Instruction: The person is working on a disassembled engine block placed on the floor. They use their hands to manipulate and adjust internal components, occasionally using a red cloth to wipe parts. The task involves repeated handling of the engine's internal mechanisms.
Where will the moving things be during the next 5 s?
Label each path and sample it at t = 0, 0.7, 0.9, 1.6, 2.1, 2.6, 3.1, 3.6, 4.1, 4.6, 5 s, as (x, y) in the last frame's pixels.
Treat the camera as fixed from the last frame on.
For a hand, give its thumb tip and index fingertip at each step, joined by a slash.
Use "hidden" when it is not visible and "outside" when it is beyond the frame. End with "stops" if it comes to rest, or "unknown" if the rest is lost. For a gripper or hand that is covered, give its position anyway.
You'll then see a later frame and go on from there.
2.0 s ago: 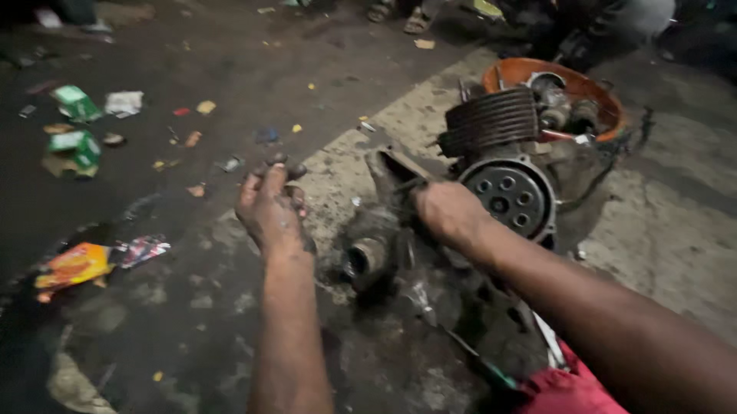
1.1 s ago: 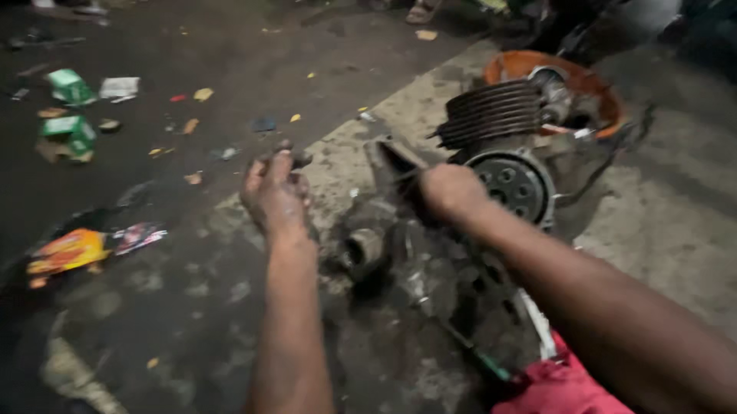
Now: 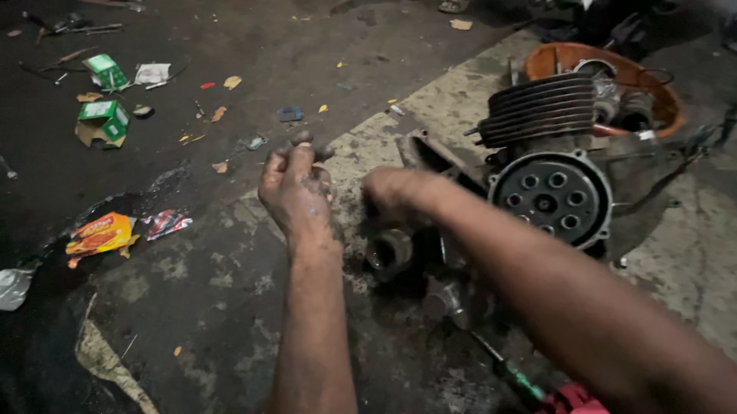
thin metal scraping tool: (371, 207) (391, 176) (387, 206) (423, 208) (410, 202) (412, 179) (411, 180) (418, 181) (417, 184) (404, 182) (395, 181)
left hand: (304, 146)/(305, 138) (303, 143)/(304, 136) (306, 143)/(305, 136) (304, 141)/(304, 133) (311, 142)/(311, 134) (307, 141)/(308, 135) (308, 144)/(309, 141) (364, 156)/(369, 157) (378, 196)/(372, 196) (374, 194)/(358, 189) (375, 199)/(363, 201)
right hand: (378, 218)/(374, 209) (407, 192)/(389, 186) (396, 220)/(396, 210) (433, 219)/(424, 217) (423, 217)/(423, 215) (430, 206)/(416, 198) (425, 195)/(417, 188) (434, 195)/(419, 185) (429, 211)/(405, 190) (405, 201)/(401, 190) (400, 194)/(404, 186)

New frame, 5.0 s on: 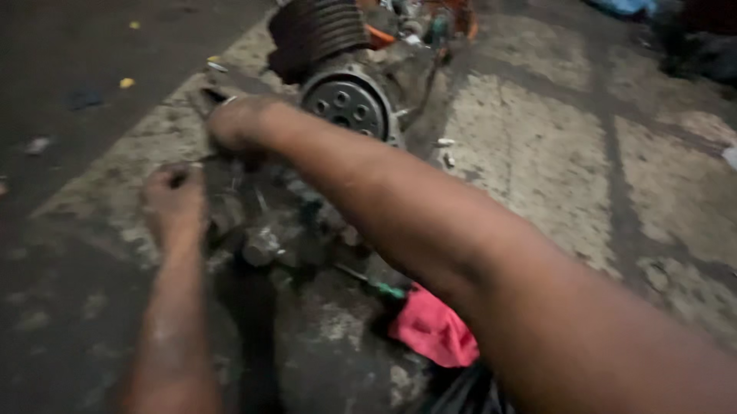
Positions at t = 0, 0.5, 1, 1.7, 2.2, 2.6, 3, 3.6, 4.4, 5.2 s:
thin metal scraping tool: (223, 138) (282, 119) (269, 140) (253, 123) (249, 125) (230, 129) (216, 125) (262, 117) (219, 113) (209, 128)
left hand: (197, 163)/(189, 169) (199, 159)/(199, 166) (201, 154)/(203, 159) (205, 155)/(204, 160) (198, 154)/(198, 159) (195, 160)/(203, 161) (191, 155)/(200, 163) (196, 160)/(207, 172) (199, 155)/(208, 161) (202, 123)/(186, 102)
right hand: (233, 150)/(238, 141) (297, 128)/(306, 127) (286, 149)/(295, 150) (247, 93)/(252, 93) (263, 117)/(267, 118) (242, 134)/(247, 133) (224, 141)/(227, 144) (253, 91)/(248, 81) (225, 136)/(229, 139) (328, 227)/(332, 195)

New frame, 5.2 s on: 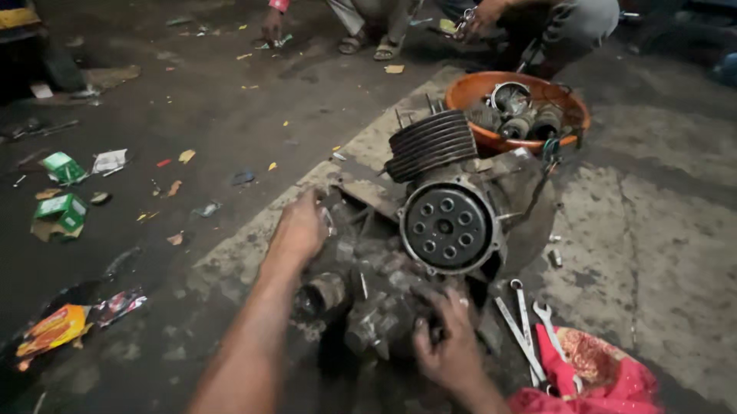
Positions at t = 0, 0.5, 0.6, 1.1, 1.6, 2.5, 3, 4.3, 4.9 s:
thin metal scraping tool: (326, 219) (329, 219) (330, 221) (340, 229) (345, 240) (335, 227) (339, 224) (345, 234) (330, 215)
left hand: (322, 215)/(312, 198) (321, 194)/(322, 194) (322, 198)/(322, 197) (338, 218)/(332, 214) (338, 219)/(336, 220) (336, 211)/(331, 215) (332, 204)/(327, 208) (340, 213)/(337, 215) (323, 192)/(316, 198)

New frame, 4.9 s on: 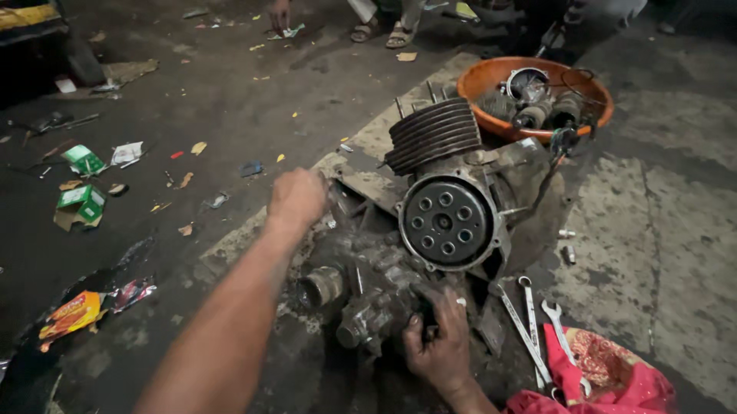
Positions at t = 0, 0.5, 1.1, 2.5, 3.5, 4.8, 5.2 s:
thin metal scraping tool: (332, 209) (344, 216) (322, 226) (344, 244) (300, 247) (341, 245) (309, 252)
left hand: (324, 186)/(318, 192) (333, 203)/(329, 202) (311, 219)/(308, 216) (340, 241)/(335, 238) (299, 253)/(294, 250) (338, 250)/(332, 243) (316, 255)/(310, 250)

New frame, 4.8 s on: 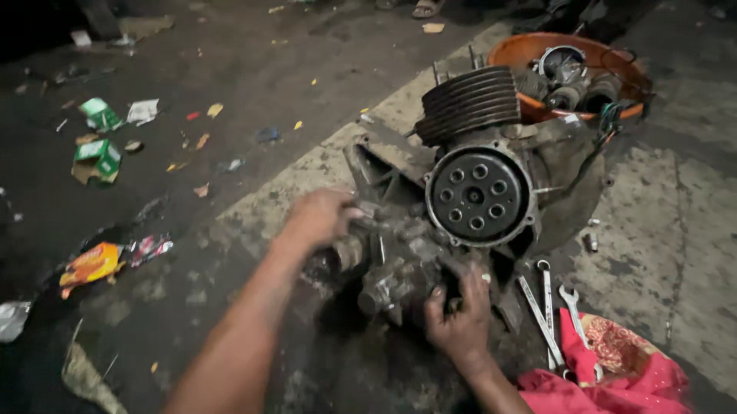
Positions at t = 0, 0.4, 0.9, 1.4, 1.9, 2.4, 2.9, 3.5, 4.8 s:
thin metal scraping tool: (362, 214) (328, 218) (338, 210) (365, 215) (354, 210) (339, 212) (322, 234) hidden (324, 242)
left hand: (359, 219)/(353, 211) (335, 222)/(329, 217) (345, 216)/(339, 207) (362, 220)/(357, 208) (360, 213)/(352, 204) (346, 219)/(335, 208) (323, 238)/(320, 230) (321, 264)/(332, 246) (317, 257)/(326, 237)

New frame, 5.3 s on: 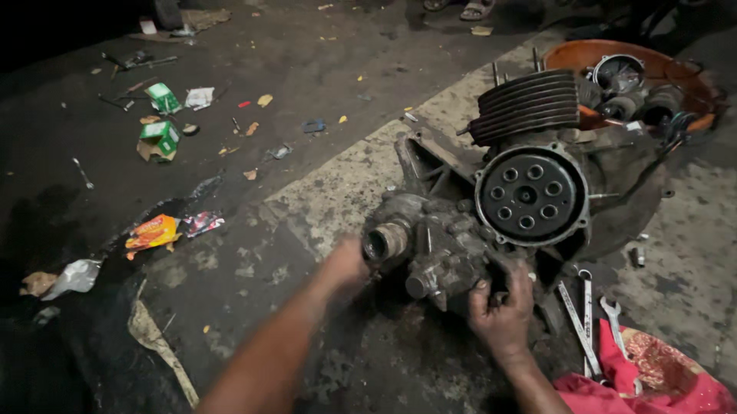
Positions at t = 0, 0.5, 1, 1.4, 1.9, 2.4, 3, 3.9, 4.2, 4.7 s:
thin metal scraping tool: (365, 239) (366, 248) (366, 252) (367, 256) (383, 264) (398, 272) (363, 271) hidden hidden hidden
left hand: (365, 257)/(364, 239) (372, 259)/(374, 252) (404, 267)/(394, 241) (370, 266)/(371, 258) (395, 262)/(397, 253) (404, 268)/(405, 279) (365, 274)/(359, 277) (385, 278)/(381, 263) (395, 270)/(390, 268) (394, 277)/(382, 269)

